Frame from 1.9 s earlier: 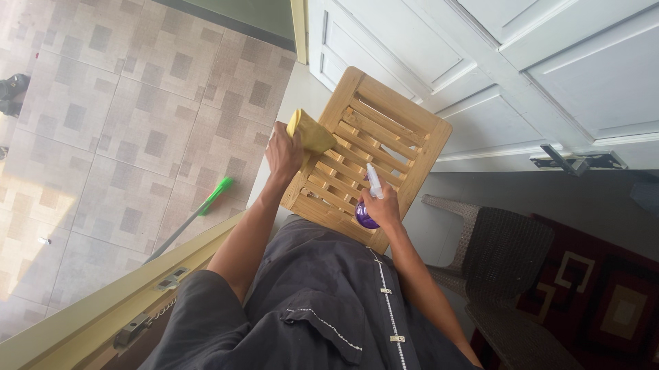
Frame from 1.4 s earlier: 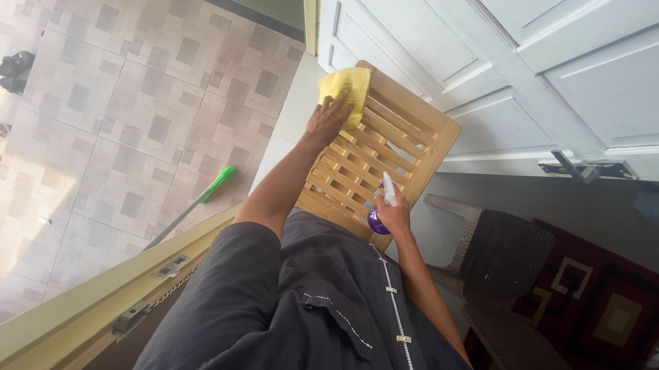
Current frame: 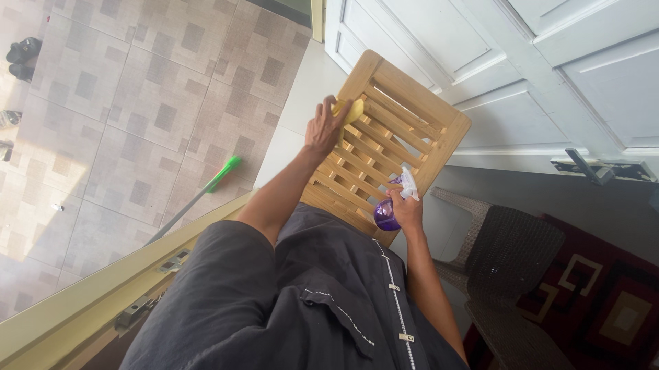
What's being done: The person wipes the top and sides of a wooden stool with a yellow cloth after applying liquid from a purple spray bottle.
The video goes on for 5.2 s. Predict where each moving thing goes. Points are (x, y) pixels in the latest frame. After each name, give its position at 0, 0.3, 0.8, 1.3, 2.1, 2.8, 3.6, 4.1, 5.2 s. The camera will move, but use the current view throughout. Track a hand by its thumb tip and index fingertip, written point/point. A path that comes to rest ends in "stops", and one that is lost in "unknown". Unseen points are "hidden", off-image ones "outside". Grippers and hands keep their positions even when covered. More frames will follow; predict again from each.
yellow cloth: (349, 112) (372, 154) (345, 102) (380, 145) (362, 136) (333, 100) (389, 99) (389, 77) (432, 120)
purple spray bottle: (391, 205) (393, 205) (392, 204) (390, 202) (391, 202) (394, 207) (389, 208) (389, 208) (378, 209)
left hand: (335, 122)/(349, 103) (363, 159)/(377, 148) (335, 111)/(345, 96) (371, 157)/(377, 143) (358, 150)/(356, 142) (332, 99)/(328, 94) (379, 111)/(382, 97) (388, 86)/(386, 67) (416, 124)/(427, 117)
right hand: (394, 190)/(394, 186) (396, 189)/(399, 177) (391, 190)/(393, 175) (391, 186)/(392, 173) (392, 186)/(393, 173) (394, 191)/(396, 177) (388, 193)/(390, 178) (390, 192)/(393, 178) (376, 192)/(377, 177)

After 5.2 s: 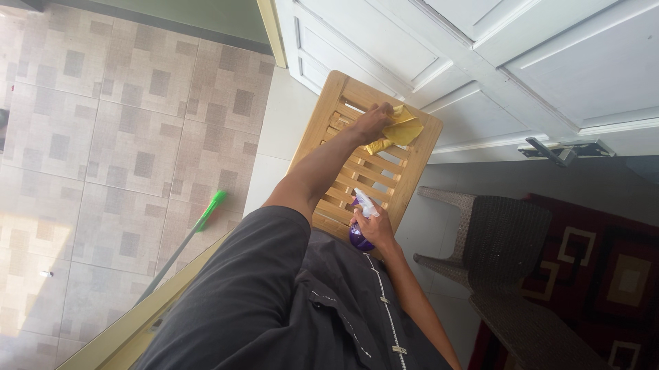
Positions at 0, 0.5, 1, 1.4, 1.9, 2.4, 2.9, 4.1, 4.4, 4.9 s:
yellow cloth: (398, 131) (330, 97) (337, 169) (329, 207) (344, 85) (390, 124) (336, 115) (423, 175) (403, 133) (300, 110)
purple spray bottle: (361, 226) (367, 226) (366, 226) (369, 225) (385, 235) (378, 234) (383, 235) stops
left hand: (384, 137)/(393, 129) (319, 116)/(322, 103) (323, 183)/(332, 170) (318, 201)/(323, 201) (333, 98)/(339, 83) (381, 141)/(395, 134) (331, 128)/(337, 122) (404, 182)/(420, 186) (382, 143)/(395, 142) (298, 124)/(300, 108)
right hand: (356, 210)/(355, 195) (361, 210)/(361, 196) (363, 209)/(363, 196) (363, 209)/(364, 195) (387, 218)/(401, 206) (379, 216)/(394, 207) (386, 220)/(390, 217) (387, 223)/(391, 213) (386, 221)/(394, 208) (386, 224)/(390, 213)

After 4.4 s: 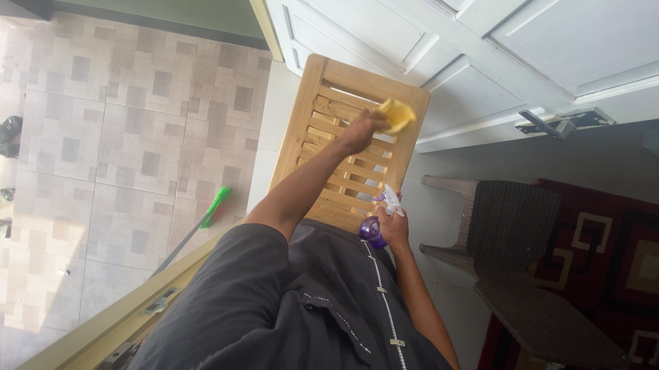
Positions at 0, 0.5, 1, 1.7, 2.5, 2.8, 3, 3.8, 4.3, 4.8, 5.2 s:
yellow cloth: (394, 115) (288, 95) (401, 140) (277, 126) (389, 143) (329, 121) (288, 126) (333, 129) (363, 146) (255, 110) (354, 109)
purple spray bottle: (377, 222) (378, 221) (377, 223) (376, 222) (377, 221) (377, 222) (374, 221) (359, 206) (376, 215) (369, 214) (370, 214)
left hand: (373, 126)/(386, 124) (287, 109)/(288, 94) (387, 143)/(398, 136) (276, 135)/(273, 131) (376, 144)/(387, 140) (317, 123)/(327, 119) (275, 130)/(279, 123) (318, 121)/(341, 133) (366, 153)/(365, 132) (264, 107)/(256, 101) (357, 107)/(348, 101)
right hand: (379, 205)/(388, 192) (379, 207)/(384, 198) (379, 207)/(384, 195) (377, 205)/(376, 197) (379, 205)/(383, 195) (376, 205)/(377, 196) (372, 202)/(375, 188) (354, 190)/(351, 177) (377, 201)/(380, 197) (362, 204)/(368, 185) (365, 203)/(373, 186)

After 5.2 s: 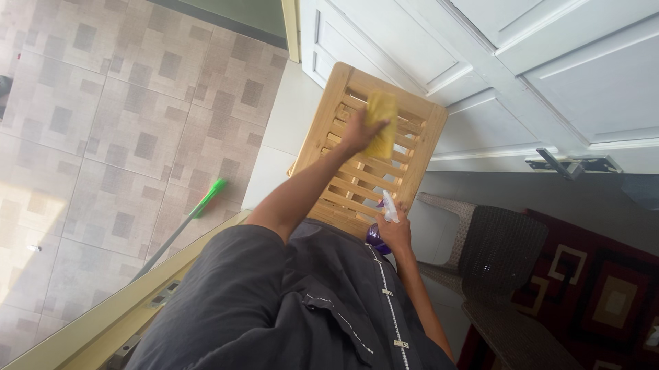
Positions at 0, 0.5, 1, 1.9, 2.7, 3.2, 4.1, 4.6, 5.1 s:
yellow cloth: (381, 123) (351, 135) (327, 107) (336, 131) (410, 144) (372, 117) (364, 102) (349, 169) (394, 112)
left hand: (385, 122)/(375, 115) (351, 140)/(349, 128) (334, 107)/(324, 95) (338, 137)/(330, 127) (396, 182)/(411, 160) (366, 143)/(374, 121) (357, 120)/(366, 112) (345, 195)/(349, 173) (382, 130)/(398, 122)

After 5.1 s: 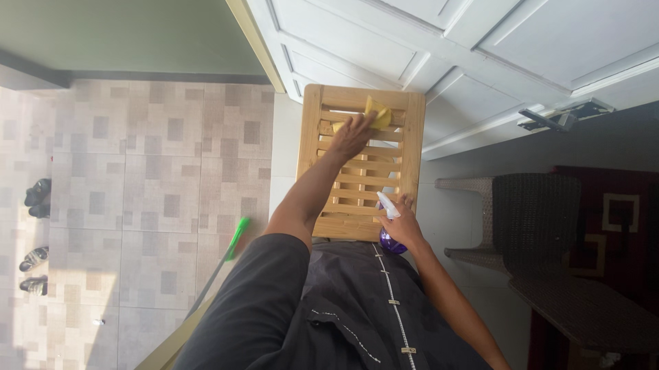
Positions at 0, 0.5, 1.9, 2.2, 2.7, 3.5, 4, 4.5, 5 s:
yellow cloth: (371, 116) (314, 143) (306, 124) (320, 103) (309, 104) (322, 85) (321, 95) (293, 129) (261, 164)
purple spray bottle: (390, 228) (367, 168) (350, 154) (348, 156) (345, 157) (344, 157) (350, 161) (344, 164) (341, 162)
left hand: (365, 135)/(377, 123) (331, 160)/(313, 136) (312, 145)/(299, 117) (347, 144)/(329, 105) (343, 135)/(335, 102) (339, 109)/(350, 81) (320, 120)/(333, 102) (304, 158)/(295, 131) (258, 178)/(255, 163)
right hand: (380, 220)/(382, 198) (361, 162)/(365, 134) (339, 138)/(341, 133) (345, 144)/(345, 128) (338, 146)/(341, 132) (337, 146)/(338, 145) (349, 149)/(345, 146) (341, 151)/(337, 149) (339, 150)/(334, 148)

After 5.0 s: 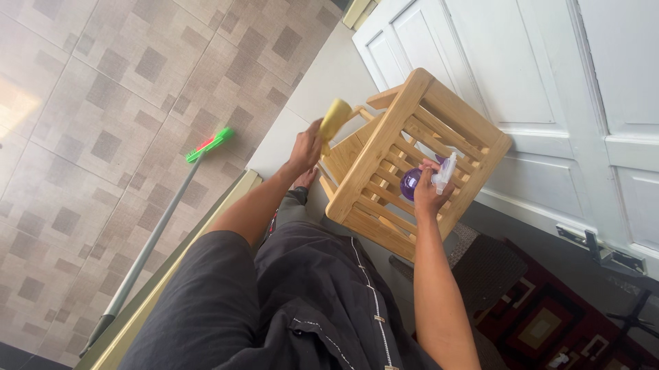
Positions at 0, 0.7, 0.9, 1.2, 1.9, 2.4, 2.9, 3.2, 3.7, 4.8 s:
yellow cloth: (333, 122) (374, 127) (370, 142) (362, 168) (337, 226) (400, 152) (431, 111) (425, 117) (452, 124) (444, 171)
purple spray bottle: (422, 180) (417, 179) (415, 179) (417, 184) (416, 190) (419, 193) (420, 182) (421, 183) (426, 197) (419, 203)
left hand: (322, 135)/(326, 116) (365, 158)/(372, 129) (360, 171)/(366, 144) (353, 195)/(357, 170) (335, 248)/(331, 228) (382, 183)/(387, 157) (406, 134)/(433, 112) (396, 141)/(419, 126) (428, 146)/(438, 132) (423, 167)/(429, 159)
right hand: (428, 168)/(424, 161) (427, 166)/(423, 162) (424, 166)/(419, 162) (422, 171)/(417, 167) (420, 178)/(415, 175) (423, 183)/(423, 173) (429, 170)/(430, 162) (428, 172)/(429, 168) (429, 187)/(430, 179) (423, 195)/(421, 192)

